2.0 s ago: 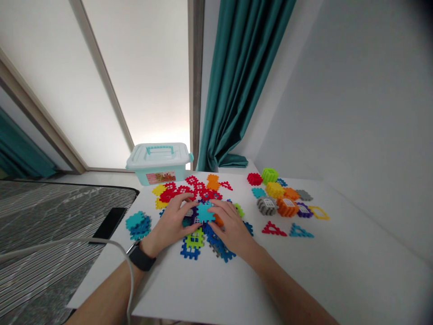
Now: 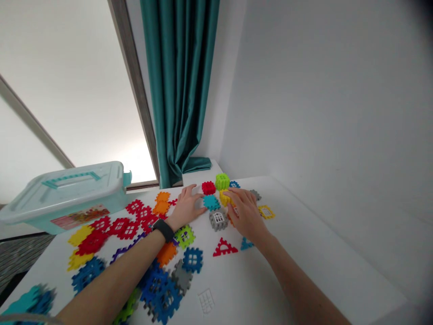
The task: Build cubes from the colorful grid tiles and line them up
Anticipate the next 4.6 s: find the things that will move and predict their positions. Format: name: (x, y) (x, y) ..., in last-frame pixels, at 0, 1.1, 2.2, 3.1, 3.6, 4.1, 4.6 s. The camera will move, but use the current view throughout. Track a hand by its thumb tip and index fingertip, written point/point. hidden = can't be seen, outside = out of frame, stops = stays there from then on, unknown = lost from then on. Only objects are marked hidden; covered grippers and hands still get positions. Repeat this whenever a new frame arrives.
left hand: (205, 210)/(205, 198) (208, 210)/(207, 199) (209, 209)/(211, 205) (209, 210)/(210, 205) (206, 208)/(208, 204) (202, 208)/(206, 201) (194, 211)/(197, 207)
right hand: (230, 204)/(223, 195) (231, 205)/(225, 196) (233, 206)/(226, 200) (234, 207)/(228, 200) (236, 208)/(228, 201) (235, 208)/(228, 201) (226, 213)/(218, 204)

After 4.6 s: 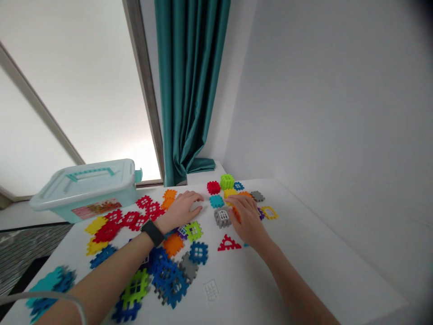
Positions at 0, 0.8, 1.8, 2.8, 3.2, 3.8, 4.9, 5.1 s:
red square window tile: hidden (152, 222) (154, 219) (157, 230) (159, 237) (165, 242) (168, 236) (168, 236)
left hand: (201, 208)/(203, 204) (144, 229)/(147, 227) (157, 226)/(156, 216) (150, 241)/(154, 225) (152, 253)/(157, 230) (156, 238)/(161, 245) (161, 250)/(160, 229) (161, 249)/(161, 229)
right hand: (231, 210)/(224, 202) (179, 228)/(171, 223) (180, 240)/(170, 235) (182, 238)/(172, 229) (178, 241)/(168, 235) (175, 242)/(168, 232) (174, 245)/(174, 230) (173, 245)/(175, 230)

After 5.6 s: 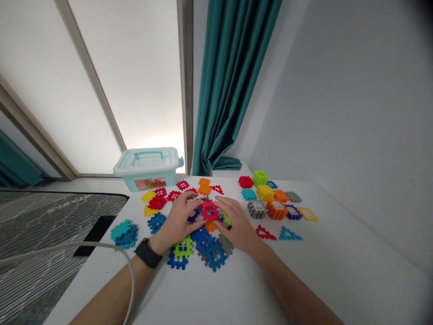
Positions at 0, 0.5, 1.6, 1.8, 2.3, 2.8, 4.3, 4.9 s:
left hand: (204, 220)/(204, 204) (205, 221)/(204, 206) (198, 211)/(201, 209) (198, 211)/(202, 209) (205, 221)/(205, 206) (202, 218)/(205, 202) (204, 213)/(204, 219) (206, 220)/(205, 211)
right hand: (217, 220)/(212, 204) (216, 221)/(212, 207) (215, 222)/(209, 210) (214, 223)/(209, 211) (216, 221)/(211, 212) (219, 218)/(212, 209) (219, 212)/(217, 214) (218, 219)/(216, 214)

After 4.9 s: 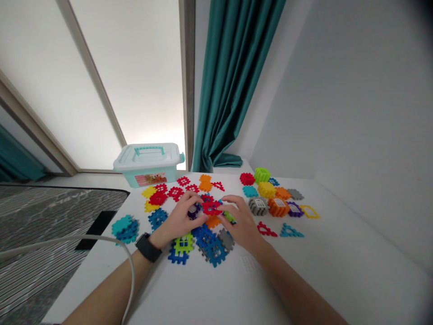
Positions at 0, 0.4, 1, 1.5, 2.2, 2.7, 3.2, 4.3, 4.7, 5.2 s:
red square window tile: (212, 208) (211, 208) (208, 203) (220, 191) (242, 175) (247, 175) stops
left hand: (207, 216)/(205, 207) (206, 218)/(204, 202) (201, 212)/(204, 196) (217, 201)/(215, 189) (242, 181)/(239, 174) (245, 179)/(244, 173) (245, 180)/(244, 174) (246, 180)/(244, 173) (243, 184)/(244, 176) (229, 195)/(232, 189)
right hand: (219, 215)/(217, 210) (218, 216)/(215, 207) (221, 213)/(215, 205) (248, 198)/(241, 193) (284, 195)/(277, 190) (286, 196)/(279, 190) (285, 195)/(278, 191) (283, 195)/(276, 191) (278, 197)/(271, 192) (264, 200)/(258, 197)

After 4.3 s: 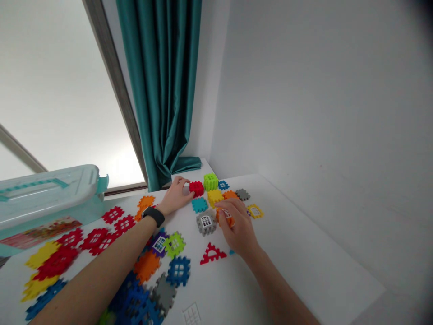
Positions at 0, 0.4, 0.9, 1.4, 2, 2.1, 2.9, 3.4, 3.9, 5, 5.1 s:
red square window tile: (58, 262) (58, 262) (58, 262) (58, 262) (58, 262) (58, 262) (58, 262) (54, 263) (63, 259) (130, 259) (131, 261)
left hand: (193, 193)/(192, 184) (189, 199)/(190, 190) (167, 223)/(171, 214) (128, 262)/(137, 248) (72, 281)/(85, 268) (47, 290)/(63, 271) (37, 290)/(54, 270) (16, 294)/(34, 285) (16, 295)/(32, 290) (115, 282)/(119, 259) (114, 285)/(118, 261)
right hand: (222, 212)/(214, 208) (218, 215)/(210, 211) (203, 224)/(195, 222) (166, 250)/(157, 253) (131, 263)/(123, 268) (125, 264)/(117, 269) (97, 274)/(92, 274) (55, 278)/(54, 266) (71, 266)/(70, 255) (140, 274)/(117, 257) (137, 277)/(117, 259)

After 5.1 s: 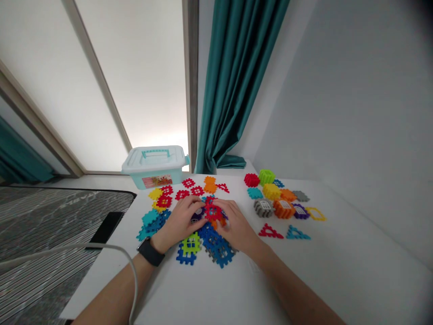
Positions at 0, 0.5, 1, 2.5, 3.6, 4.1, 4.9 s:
left hand: (207, 220)/(208, 207) (205, 217)/(208, 213) (207, 223)/(208, 204) (204, 219)/(206, 202) (206, 213)/(203, 223) (206, 213)/(203, 222) (208, 222)/(205, 207)
right hand: (220, 221)/(211, 204) (221, 215)/(215, 213) (219, 212)/(215, 204) (221, 218)/(214, 205) (220, 211)/(220, 220) (220, 213)/(218, 216) (215, 223)/(214, 206)

